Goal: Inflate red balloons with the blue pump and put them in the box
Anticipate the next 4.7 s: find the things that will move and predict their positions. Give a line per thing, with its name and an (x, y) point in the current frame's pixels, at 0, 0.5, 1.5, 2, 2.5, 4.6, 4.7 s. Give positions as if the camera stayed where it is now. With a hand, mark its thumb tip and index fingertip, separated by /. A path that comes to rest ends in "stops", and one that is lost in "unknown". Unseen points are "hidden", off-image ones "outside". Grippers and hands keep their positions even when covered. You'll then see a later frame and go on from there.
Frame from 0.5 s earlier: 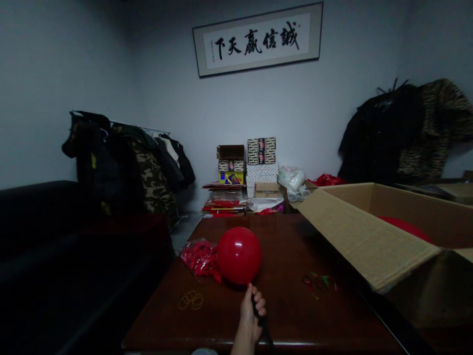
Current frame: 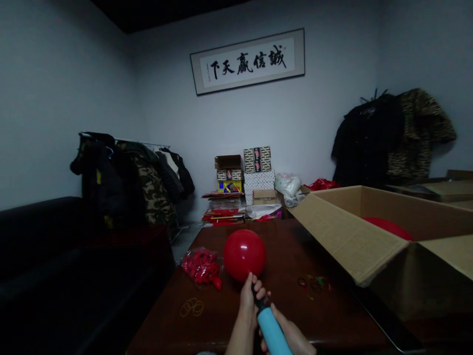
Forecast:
inflated red balloon: (245, 255) (243, 241) (218, 248) (248, 256) (230, 254) (240, 265) (232, 271)
blue and black hand pump: (271, 328) (273, 320) (276, 314) (269, 318) (267, 324) (263, 313) (264, 318)
left hand: (253, 271)/(255, 285) (255, 258)/(257, 271) (244, 249)/(245, 260) (252, 264)/(255, 274) (247, 262)/(248, 273) (247, 273)/(250, 283) (248, 274)/(250, 287)
right hand: (270, 302)/(259, 334) (270, 325)/(275, 314) (276, 331)/(283, 299) (267, 322)/(276, 310) (264, 329)/(273, 318) (259, 309)/(268, 307) (259, 315)/(268, 314)

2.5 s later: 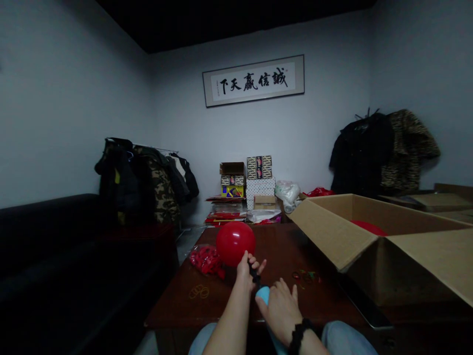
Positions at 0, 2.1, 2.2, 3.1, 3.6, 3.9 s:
inflated red balloon: (235, 243) (242, 254) (236, 258) (241, 257) (236, 255) (234, 255)
blue and black hand pump: (263, 295) (260, 292) (261, 295) (260, 302) (271, 326) (272, 329)
left hand: (248, 250)/(249, 258) (248, 260)/(250, 269) (249, 261)/(251, 271) (253, 270)/(253, 279) (245, 262)/(245, 270) (243, 262)/(244, 269)
right hand: (260, 295)/(268, 292) (257, 288)/(264, 289) (257, 291)/(265, 293) (257, 297)/(266, 297) (268, 318)/(275, 319) unknown

